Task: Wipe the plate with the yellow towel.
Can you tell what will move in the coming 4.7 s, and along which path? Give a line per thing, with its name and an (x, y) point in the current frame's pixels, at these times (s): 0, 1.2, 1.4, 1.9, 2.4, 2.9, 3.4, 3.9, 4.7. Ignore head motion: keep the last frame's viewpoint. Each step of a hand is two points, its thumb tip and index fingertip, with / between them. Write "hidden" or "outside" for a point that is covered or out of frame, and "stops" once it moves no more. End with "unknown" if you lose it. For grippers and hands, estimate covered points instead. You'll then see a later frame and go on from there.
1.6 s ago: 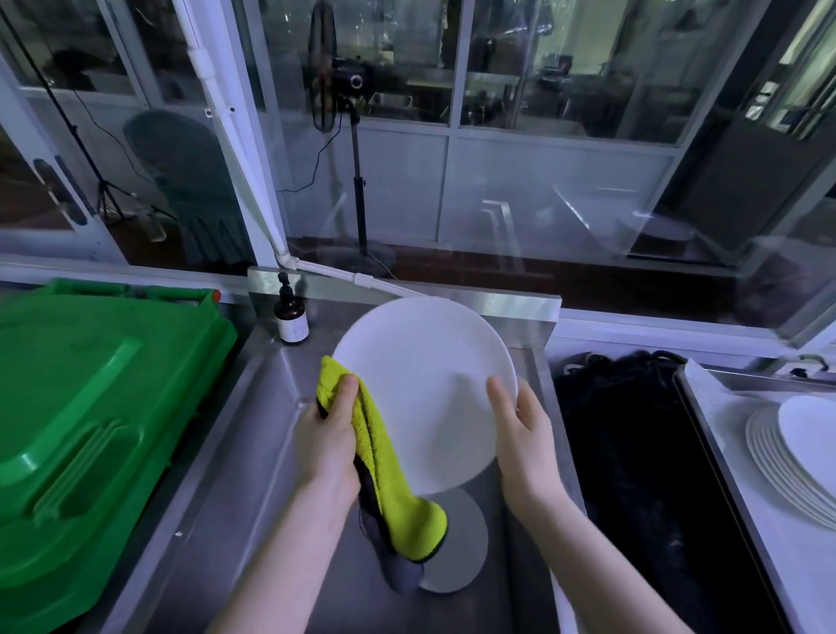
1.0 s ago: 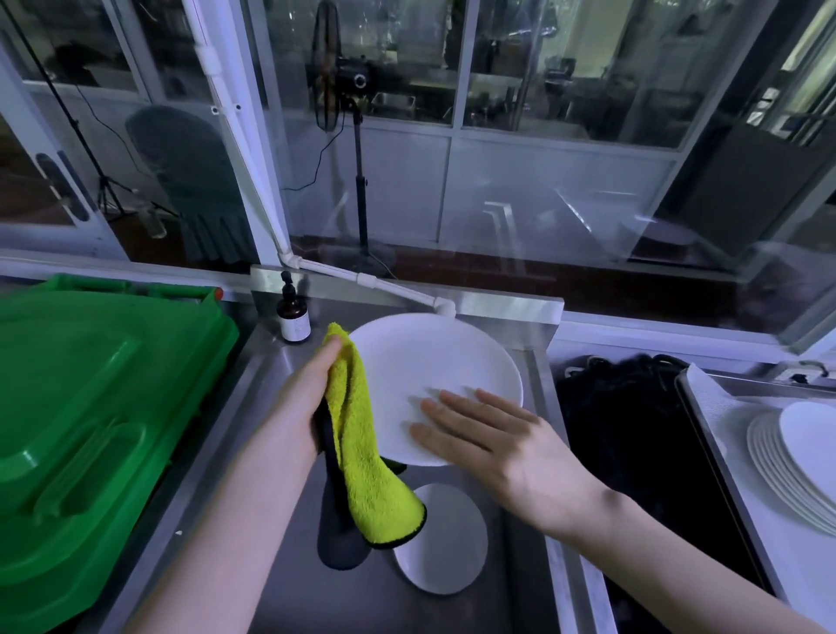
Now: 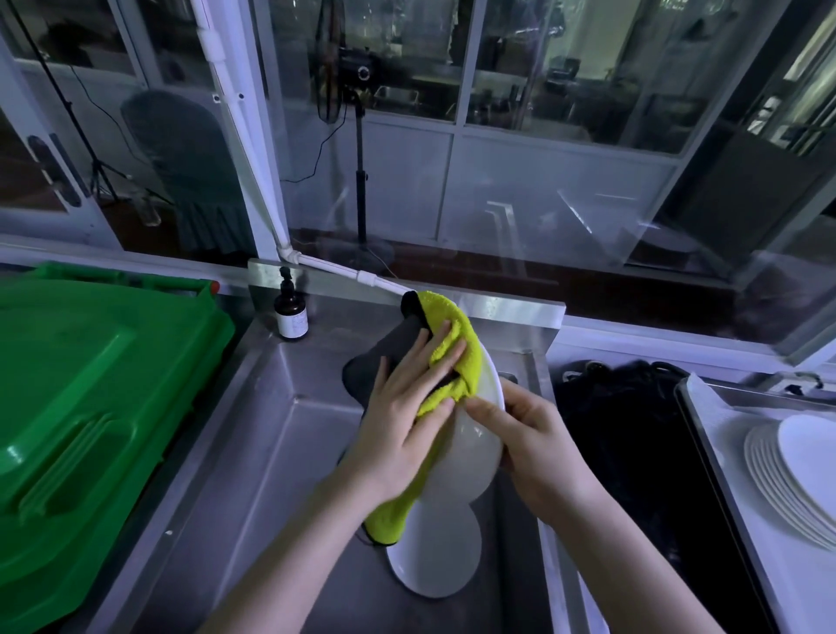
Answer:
yellow towel with dark backing: (425, 373) (425, 426) (425, 444) (427, 403) (423, 408) (403, 387) (438, 349) (402, 387) (444, 377)
round white plate: (457, 412) (483, 379) (492, 369) (481, 374) (467, 387) (471, 382) (443, 425) (455, 404) (503, 372)
left hand: (453, 389)/(458, 333) (453, 446)/(453, 389) (432, 436)/(419, 383) (485, 445)/(482, 386) (482, 407)/(487, 358) (412, 362)/(411, 319) (439, 360)/(458, 320) (469, 411)/(481, 357) (482, 417)/(495, 364)
right hand: (467, 399)/(447, 393) (533, 371)/(518, 344) (545, 361)/(537, 333) (527, 371)/(514, 350) (510, 387)/(493, 364) (519, 374)/(501, 351) (486, 389)/(465, 369) (497, 387)/(476, 368) (557, 360)/(532, 336)

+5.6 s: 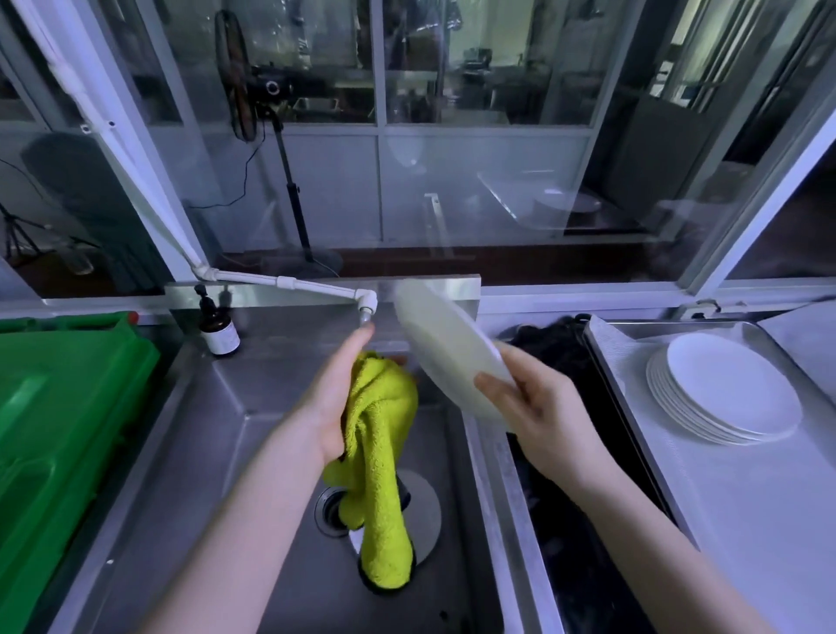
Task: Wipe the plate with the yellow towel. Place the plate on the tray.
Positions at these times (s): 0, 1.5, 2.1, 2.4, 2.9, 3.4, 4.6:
yellow towel with dark backing: (376, 451) (581, 466) (682, 439) (681, 443) (672, 448) (657, 442) (311, 490)
round white plate: (453, 356) (699, 419) (743, 385) (731, 386) (715, 388) (714, 375) (714, 375)
left hand: (384, 325)/(410, 369) (625, 400)/(631, 383) (699, 385)/(721, 360) (706, 384)/(694, 368) (691, 384)/(674, 363) (652, 377)/(644, 366) (315, 487)/(304, 480)
right hand: (480, 378)/(465, 347) (805, 475)/(797, 438) (824, 417)/(815, 402) (808, 412)/(807, 411) (792, 406)/(792, 388) (750, 397)/(737, 383) (333, 443)/(331, 451)

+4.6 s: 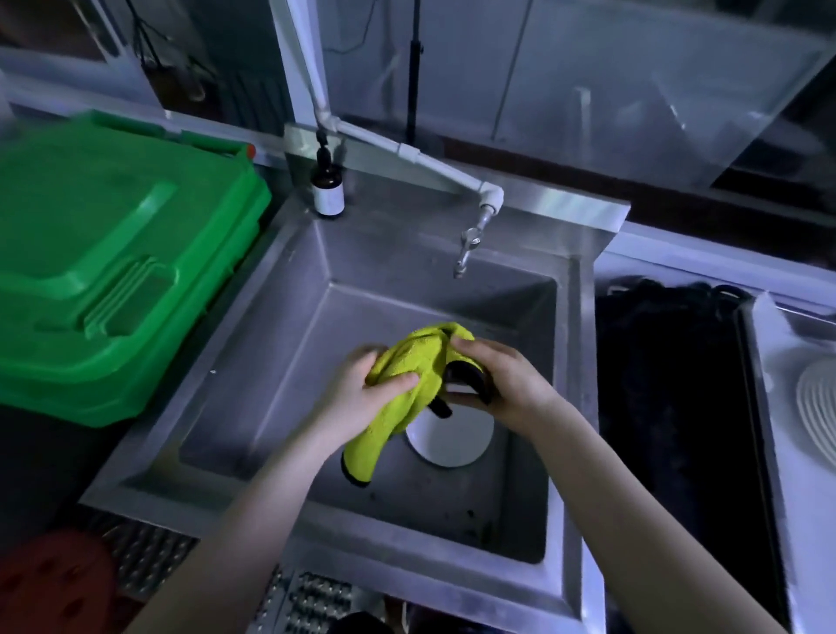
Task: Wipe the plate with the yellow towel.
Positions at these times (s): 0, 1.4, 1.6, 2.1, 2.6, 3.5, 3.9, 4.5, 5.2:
yellow towel with dark backing: (411, 379) (401, 444) (401, 445) (386, 424) (355, 401) (422, 319) (436, 317) (414, 273) (402, 275)
round white plate: (449, 426) (450, 414) (449, 414) (441, 386) (435, 348) (458, 305) (462, 296) (424, 308) (471, 291)
left hand: (416, 378)/(405, 367) (426, 419)/(419, 412) (424, 419)/(418, 408) (405, 400)/(406, 393) (378, 372)/(367, 358) (420, 351)/(407, 290) (379, 321)/(430, 287) (479, 320)/(484, 284) (438, 249)/(445, 218)
right hand: (445, 342)/(438, 348) (473, 438)/(482, 434) (473, 439)/(485, 437) (474, 401)/(480, 384) (465, 366)/(468, 338) (492, 345)/(494, 305) (500, 340)/(499, 302) (479, 338)/(468, 300) (523, 328)/(521, 268)

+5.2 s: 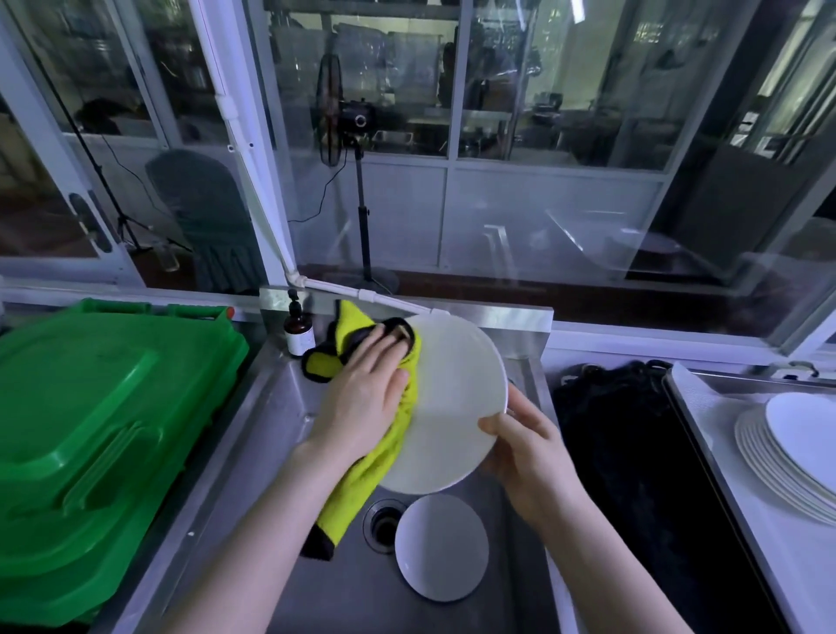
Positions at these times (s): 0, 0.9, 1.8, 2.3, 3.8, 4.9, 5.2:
yellow towel with dark backing: (372, 399) (411, 399) (389, 445) (399, 448) (416, 456) (432, 444) (418, 456)
round white plate: (428, 403) (444, 383) (448, 455) (452, 423) (462, 425) (459, 389) (456, 408)
left hand: (398, 373)/(400, 348) (444, 432)/(457, 404) (426, 380)/(441, 352) (387, 377)/(381, 379) (401, 383)/(393, 384) (395, 381)/(392, 387) (409, 394)/(391, 391)
right hand: (476, 426)/(463, 378) (489, 412)/(477, 372) (494, 419)/(462, 386) (504, 392)/(480, 365) (512, 368)/(507, 383) (523, 373)/(511, 385) (517, 375)/(521, 377)

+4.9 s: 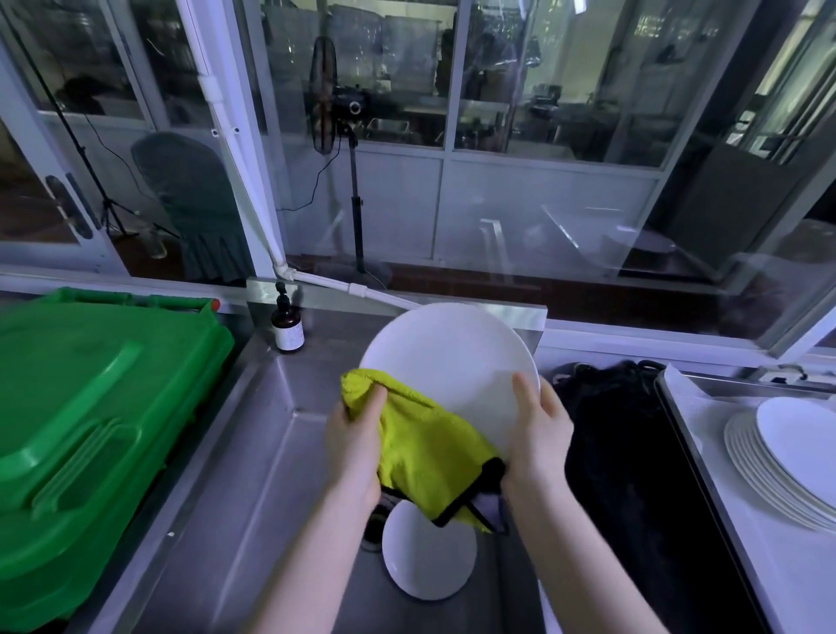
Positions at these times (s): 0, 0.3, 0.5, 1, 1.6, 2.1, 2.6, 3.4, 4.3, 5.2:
yellow towel with dark backing: (421, 448) (405, 461) (397, 464) (406, 483) (396, 481) (421, 456) (387, 462) (406, 474) (394, 442) (396, 458)
round white plate: (449, 392) (446, 413) (465, 461) (454, 440) (468, 457) (442, 384) (456, 445) (450, 423) (430, 389) (438, 417)
left hand: (384, 383)/(381, 388) (397, 397)/(379, 393) (431, 412)/(416, 387) (400, 408)/(390, 400) (414, 420)/(396, 413) (388, 396)/(386, 399) (411, 398)/(400, 386) (383, 404)/(378, 403) (360, 367)/(357, 373) (374, 380)/(368, 386)
right hand: (516, 377)/(504, 389) (510, 380)/(514, 382) (461, 385)/(487, 401) (513, 390)/(519, 431) (482, 378)/(512, 410) (514, 369)/(493, 386) (450, 370)/(506, 391) (488, 351)/(522, 399) (489, 344)/(485, 347) (495, 374)/(497, 391)

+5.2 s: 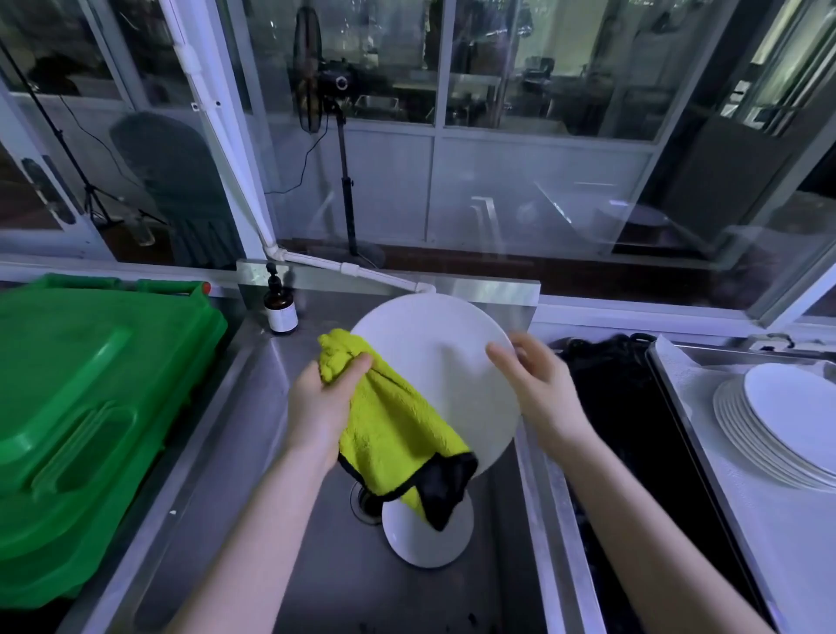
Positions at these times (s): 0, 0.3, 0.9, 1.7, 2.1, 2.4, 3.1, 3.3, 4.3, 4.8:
yellow towel with dark backing: (392, 429) (393, 440) (388, 445) (365, 422) (351, 424) (340, 386) (408, 349) (387, 330) (393, 337) (397, 429)
round white plate: (432, 388) (456, 447) (452, 431) (399, 365) (413, 379) (412, 393) (427, 383) (430, 392) (432, 398) (459, 345)
left hand: (368, 353)/(362, 360) (435, 385)/(424, 368) (407, 380)/(390, 385) (334, 362)/(338, 366) (342, 355)/(349, 366) (297, 350)/(316, 343) (438, 396)/(449, 343) (416, 354)/(410, 308) (413, 356)/(420, 309) (400, 410)/(395, 364)
right hand: (488, 343)/(490, 361) (437, 363)/(458, 385) (458, 352)/(469, 357) (455, 396)/(467, 339) (457, 419)/(423, 406) (450, 422)/(432, 417) (436, 390)/(453, 420) (440, 392)/(444, 415) (458, 391)/(452, 400) (499, 352)/(482, 345)

